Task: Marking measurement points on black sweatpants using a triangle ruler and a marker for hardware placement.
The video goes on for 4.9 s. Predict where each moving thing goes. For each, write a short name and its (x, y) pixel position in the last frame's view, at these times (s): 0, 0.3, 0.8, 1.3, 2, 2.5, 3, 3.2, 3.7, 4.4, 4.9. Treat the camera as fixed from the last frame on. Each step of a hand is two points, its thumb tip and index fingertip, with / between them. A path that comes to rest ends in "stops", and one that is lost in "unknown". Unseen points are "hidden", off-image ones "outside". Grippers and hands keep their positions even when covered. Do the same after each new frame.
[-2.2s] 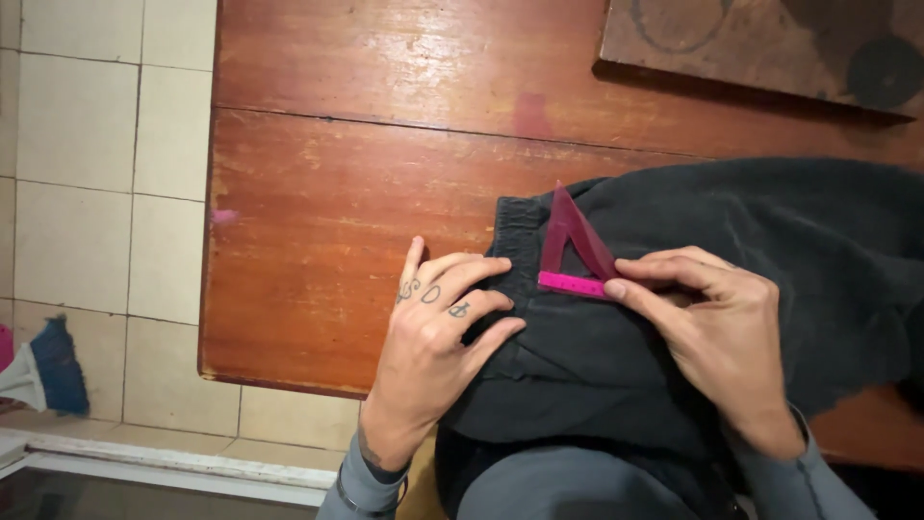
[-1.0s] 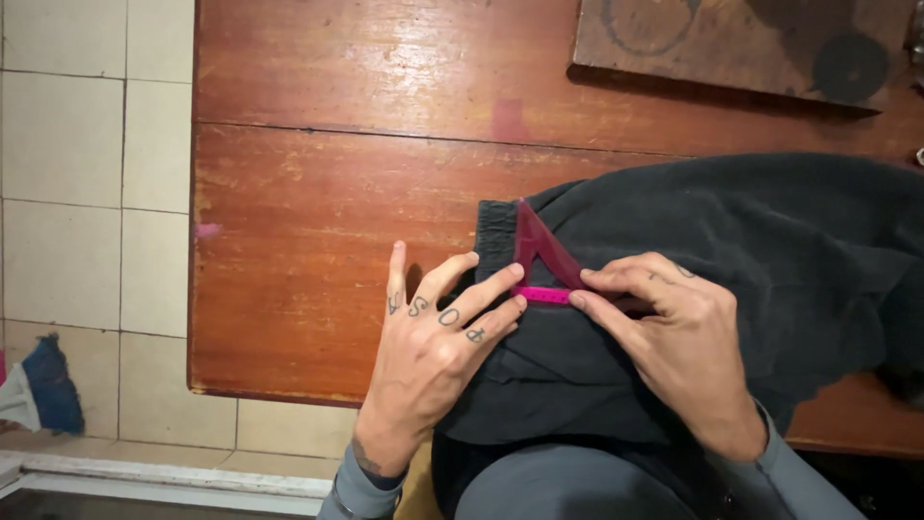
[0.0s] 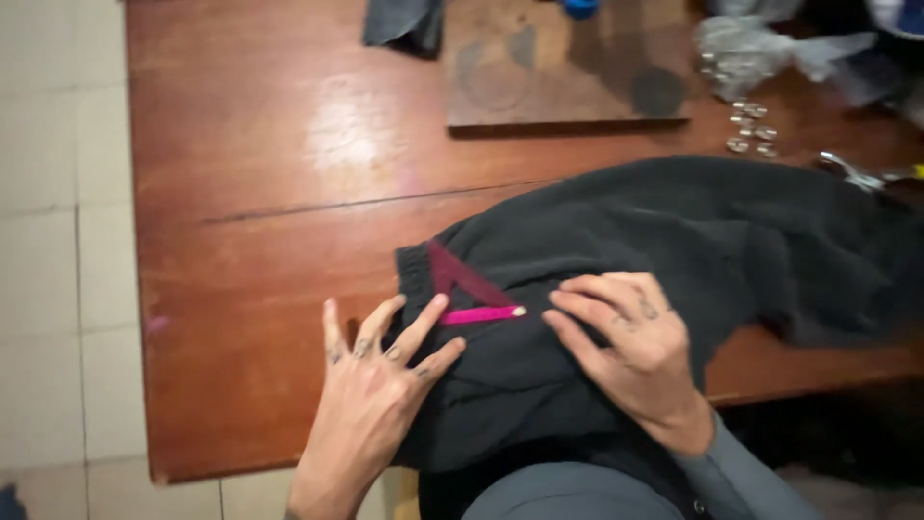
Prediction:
black sweatpants: (614, 282) (614, 282) (614, 276) (584, 270) (605, 288) stops
light blue marker with black tip: hidden hidden hidden outside (860, 100) (784, 182) (706, 267) (598, 287) (513, 360) (500, 360) (538, 342)
black marker cap: hidden hidden hidden outside (811, 73) (722, 120) stops
left hand: (432, 380)/(460, 346) (436, 372)/(475, 336) (429, 365)/(463, 328) (427, 341)/(452, 321) (445, 362)/(469, 335) (443, 365)/(467, 336) (421, 385)/(451, 353) (419, 389)/(449, 357) stops
right hand: (556, 312)/(564, 294) (912, 224)/(914, 220) outside (870, 234)/(889, 191) (830, 83)/(855, 68) (781, 110)/(870, 57) (703, 257)/(718, 226) (603, 292)/(605, 263) (502, 353)/(505, 336) (494, 358)/(495, 343) (528, 341)/(532, 328)

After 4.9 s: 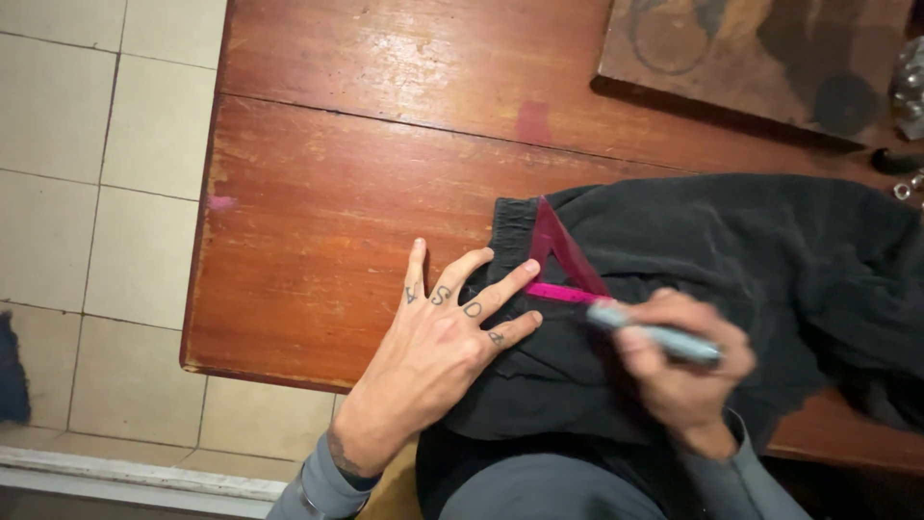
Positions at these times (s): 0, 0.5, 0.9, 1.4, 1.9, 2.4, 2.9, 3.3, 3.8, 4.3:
pink triangle ruler: (559, 261) (570, 253) (607, 218) (646, 191) (617, 226) (580, 276) (596, 263) (578, 270) (585, 260) (578, 254)
black sweatpants: (676, 292) (665, 297) (660, 296) (656, 291) (665, 298) (664, 292) stops
light blue marker with black tip: (654, 334) (676, 277) (720, 209) (759, 199) (738, 256) (684, 308) (724, 285) (686, 276) (670, 263) (657, 266)
left hand: (499, 348)/(538, 325) (505, 362)/(543, 321) (577, 411)/(604, 370) (569, 329)/(588, 295) (559, 318)/(562, 267) (572, 226)/(569, 192) (581, 213)/(577, 196) (578, 221)/(584, 203) (550, 282)/(577, 252) (544, 348)/(552, 317)
right hand: (621, 327)/(632, 315) (611, 294)/(635, 265) (669, 229)/(686, 212) (690, 225)/(707, 204) (676, 270)/(687, 254) (626, 322)/(643, 307) (668, 308)/(673, 291) (630, 305)/(644, 279) (618, 303)/(630, 275) (616, 297)/(621, 274)

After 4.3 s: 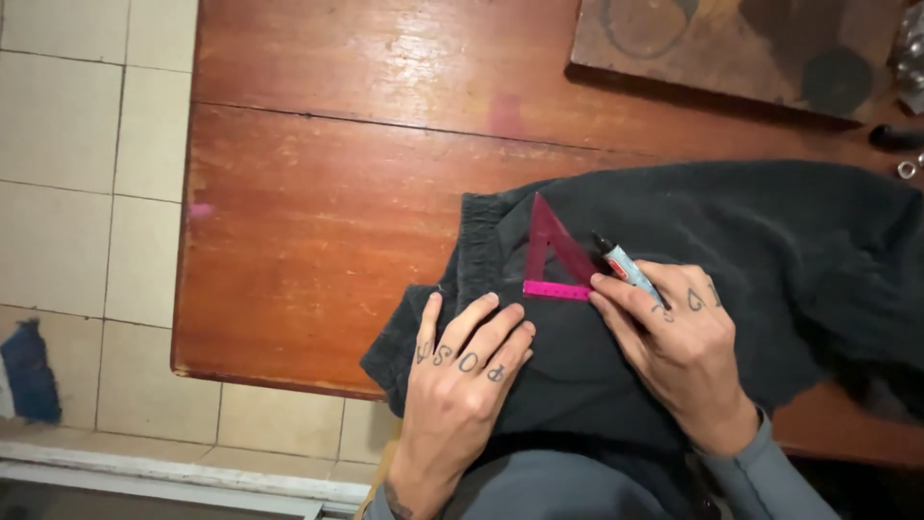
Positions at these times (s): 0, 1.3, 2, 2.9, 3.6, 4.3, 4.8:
light blue marker with black tip: (630, 272) (623, 293) (626, 266) (622, 267) (634, 242) (625, 229) (624, 222)
left hand: (524, 354)/(530, 324) (505, 310)/(523, 282) (509, 308)/(519, 275) (521, 346)/(541, 320) (509, 351)/(536, 314) (528, 357)/(539, 326) (526, 357)/(530, 331)
right hand: (597, 301)/(599, 278) (593, 312)/(600, 297) (592, 298)/(596, 274) (592, 298)/(595, 274) (587, 282)/(593, 251) (571, 280)/(592, 245) (570, 276)/(594, 242)

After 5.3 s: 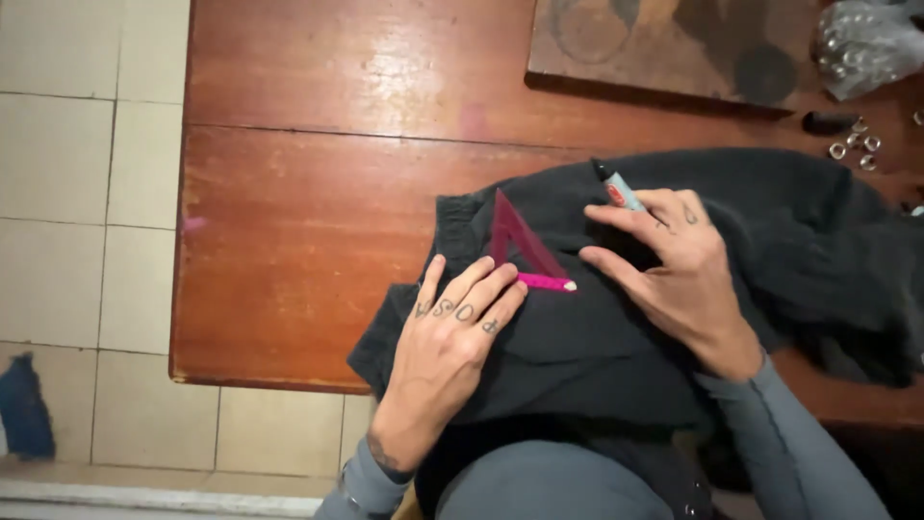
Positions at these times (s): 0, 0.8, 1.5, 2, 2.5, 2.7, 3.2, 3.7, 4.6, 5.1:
pink triangle ruler: (521, 251) (515, 250) (516, 256) (514, 257) (512, 261) (507, 259) (506, 256) (501, 255) (506, 259) (510, 260)
light blue marker with black tip: (625, 196) (608, 235) (611, 228) (608, 226) (660, 305) (612, 310) (557, 356) (611, 298) (566, 187) (574, 181)
left hand: (491, 327)/(521, 286) (490, 328)/(520, 283) (478, 317)/(504, 280) (490, 299)/(475, 250) (488, 306)/(475, 261) (485, 307)/(479, 265) (504, 323)/(482, 264) (503, 322)/(473, 261) (505, 322)/(473, 264) (507, 324)/(503, 286)
right hand: (584, 259)/(595, 215) (571, 293)/(576, 247) (574, 296)/(578, 241) (574, 299)/(578, 240) (648, 316)/(643, 282) (585, 324)/(589, 295) (559, 373)/(531, 352) (601, 291)/(609, 273) (548, 241)/(541, 189) (554, 263)/(547, 198)

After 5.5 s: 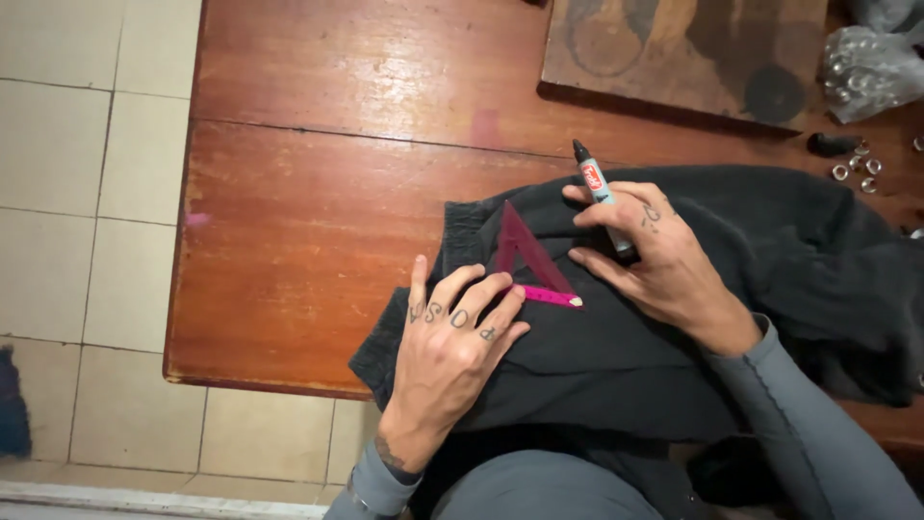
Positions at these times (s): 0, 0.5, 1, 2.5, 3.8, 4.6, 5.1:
light blue marker with black tip: (603, 199) (598, 268) (606, 288) (605, 288) (629, 365) (596, 338) (684, 296)
left hand: (521, 328)/(521, 291) (528, 332)/(521, 287) (499, 324)/(503, 307) (499, 298)/(509, 277) (511, 304)/(503, 272) (516, 305)/(506, 272) (517, 307)/(510, 278)
right hand: (575, 262)/(581, 222) (574, 311)/(575, 281) (579, 315)/(572, 287) (573, 310)/(572, 285) (609, 408)/(597, 371) (580, 335)/(592, 319) (648, 308)/(657, 284)

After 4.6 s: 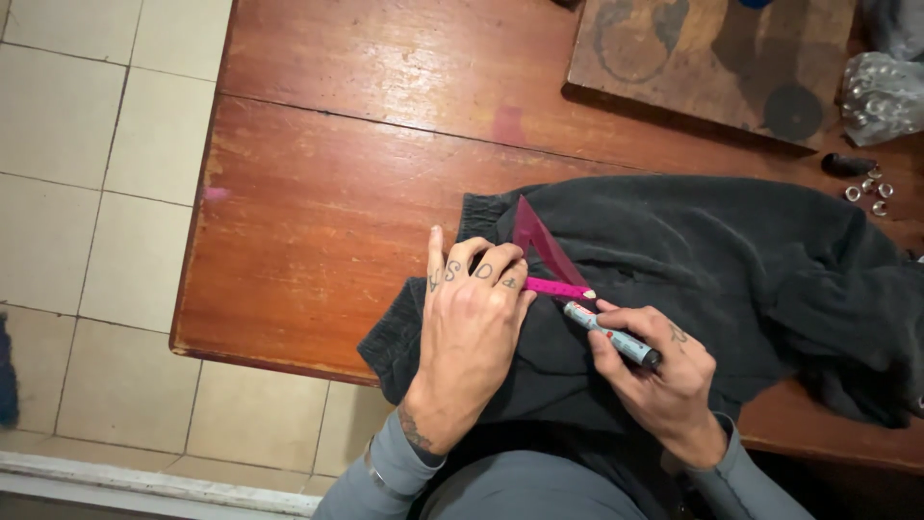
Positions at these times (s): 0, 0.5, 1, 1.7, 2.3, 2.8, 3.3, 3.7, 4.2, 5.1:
pink triangle ruler: (543, 259) (546, 263) (641, 212) (571, 268) (561, 262) stops
light blue marker with black tip: (609, 334) (703, 295) (773, 230) (708, 256) (677, 266) (683, 268) (672, 282) (674, 276) (679, 270) (682, 265)
left hand: (532, 297)/(523, 264) (533, 298)/(528, 269) (534, 339)/(546, 303) (522, 300)/(540, 261) (512, 310)/(536, 271) (516, 313)/(537, 281) (517, 309)/(539, 279) (517, 309)/(539, 279) (531, 308)/(540, 279) (541, 304)/(538, 279)
right hand: (593, 330)/(607, 314) (665, 305)/(675, 282) (672, 264)/(716, 245) (631, 296)/(661, 273) (603, 296)/(630, 279) (614, 299)/(643, 282) (613, 307)/(636, 290) (614, 307)/(635, 283) (613, 299)/(638, 276) (614, 297)/(641, 274)

